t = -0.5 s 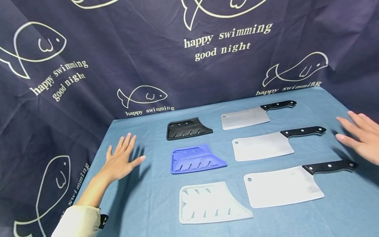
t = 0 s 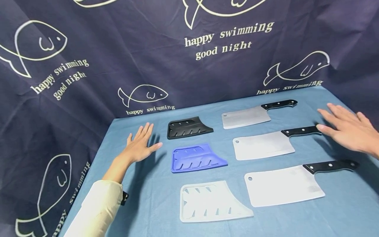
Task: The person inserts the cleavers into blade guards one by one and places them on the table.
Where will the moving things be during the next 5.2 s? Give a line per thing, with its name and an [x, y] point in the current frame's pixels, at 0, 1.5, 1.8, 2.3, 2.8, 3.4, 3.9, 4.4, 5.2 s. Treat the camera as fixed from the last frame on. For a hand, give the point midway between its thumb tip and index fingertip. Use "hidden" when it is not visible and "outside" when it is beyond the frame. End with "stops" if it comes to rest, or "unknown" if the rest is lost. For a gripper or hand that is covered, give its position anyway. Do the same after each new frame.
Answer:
black blade guard: [188, 128] [188, 128] [188, 128] [190, 126] [191, 126] [191, 127] [190, 125] [188, 117] [185, 110]
steel cleaver with black handle: [259, 113] [259, 113] [259, 113] [259, 113] [258, 113] [259, 116] [260, 112] [266, 101] [278, 93]
left hand: [160, 133] [185, 123] [189, 126] [193, 126] [193, 126] [194, 127] [192, 126] [190, 119] [185, 113]
right hand: [326, 115] [291, 106] [291, 106] [284, 106] [272, 107] [273, 109] [277, 104] [288, 92] [304, 83]

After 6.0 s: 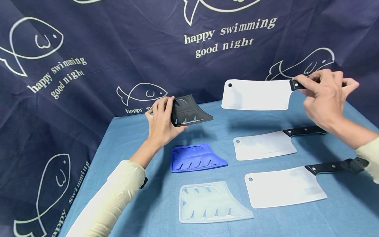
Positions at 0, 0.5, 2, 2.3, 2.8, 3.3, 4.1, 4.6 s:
black blade guard: [184, 111] [186, 110] [190, 111] [191, 112] [192, 113] [191, 113] [195, 116] [194, 118]
steel cleaver with black handle: [281, 92] [278, 93] [275, 96] [275, 97] [277, 97] [275, 98] [263, 104] [262, 105]
left hand: [185, 113] [186, 112] [190, 113] [192, 114] [193, 115] [192, 115] [195, 117] [196, 119]
right hand: [311, 83] [304, 82] [302, 86] [301, 87] [304, 89] [302, 90] [288, 95] [285, 97]

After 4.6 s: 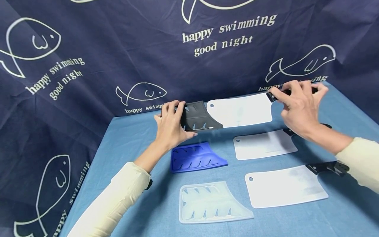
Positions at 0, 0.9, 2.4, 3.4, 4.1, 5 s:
black blade guard: [194, 118] [195, 115] [197, 115] [209, 115] [211, 112] [214, 113]
steel cleaver with black handle: [262, 104] [258, 103] [253, 104] [229, 108] [230, 104] [232, 105]
left hand: [195, 119] [195, 118] [197, 116] [210, 117] [211, 114] [216, 114]
right hand: [286, 95] [283, 93] [278, 92] [248, 102] [246, 97] [245, 100]

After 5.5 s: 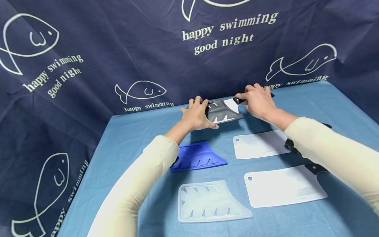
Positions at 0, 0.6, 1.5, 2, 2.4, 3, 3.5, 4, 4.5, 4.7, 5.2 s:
black blade guard: [216, 113] [217, 116] [216, 121] stops
steel cleaver with black handle: [232, 105] [232, 109] [231, 115] stops
left hand: [217, 113] [218, 117] [217, 121] [217, 121] [216, 120] [208, 131] [198, 146] [197, 152] [198, 156] stops
right hand: [247, 99] [245, 104] [242, 110] [243, 111] [244, 110] [263, 119] [287, 125] [293, 129] [296, 132] [296, 132] [298, 129]

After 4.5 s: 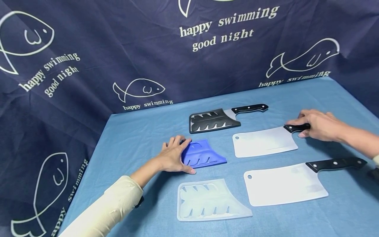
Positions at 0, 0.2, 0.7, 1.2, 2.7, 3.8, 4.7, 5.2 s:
blue blade guard: [195, 155] [195, 155] [195, 155] [193, 144] [193, 131] stops
steel cleaver with black handle: [282, 138] [282, 138] [281, 137] [281, 125] [281, 118] hidden hidden hidden
left hand: [197, 155] [197, 155] [197, 156] [193, 145] [191, 133] stops
right hand: [296, 130] [297, 130] [299, 127] [310, 115] [310, 105] [311, 104] [312, 106] [313, 103]

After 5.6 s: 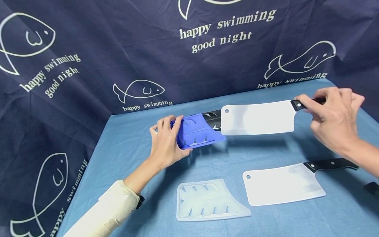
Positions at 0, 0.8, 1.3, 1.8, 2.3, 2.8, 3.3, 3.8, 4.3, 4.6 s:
blue blade guard: [193, 132] [191, 133] [193, 134] [199, 135] [205, 138] [204, 140] [204, 140] [219, 139] stops
steel cleaver with black handle: [284, 113] [283, 114] [283, 115] [276, 118] [265, 124] [263, 125] [261, 126] [238, 130] stops
left hand: [191, 134] [189, 135] [192, 136] [196, 136] [202, 138] [201, 141] [201, 141] [216, 141] stops
right hand: [309, 104] [309, 104] [312, 105] [304, 108] [291, 114] [286, 117] [282, 119] [259, 125] stops

